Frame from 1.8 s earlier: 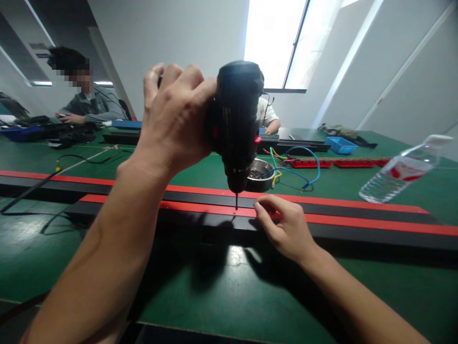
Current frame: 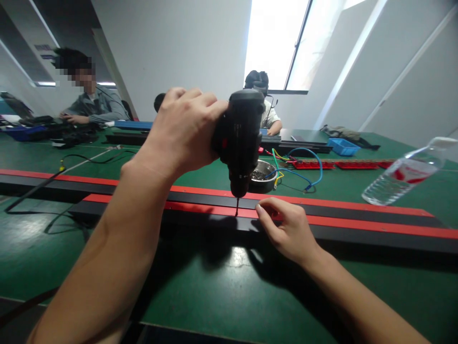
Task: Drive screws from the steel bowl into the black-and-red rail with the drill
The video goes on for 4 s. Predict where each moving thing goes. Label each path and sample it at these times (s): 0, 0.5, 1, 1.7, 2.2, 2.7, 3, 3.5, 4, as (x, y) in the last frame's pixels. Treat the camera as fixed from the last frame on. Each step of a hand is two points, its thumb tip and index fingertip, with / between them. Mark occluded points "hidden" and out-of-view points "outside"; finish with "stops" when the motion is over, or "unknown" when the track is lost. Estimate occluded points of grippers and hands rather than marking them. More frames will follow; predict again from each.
left hand: (223, 135)/(223, 122) (223, 134)/(223, 124) (224, 130)/(225, 122) (221, 135)/(231, 128) (222, 138)/(223, 126) stops

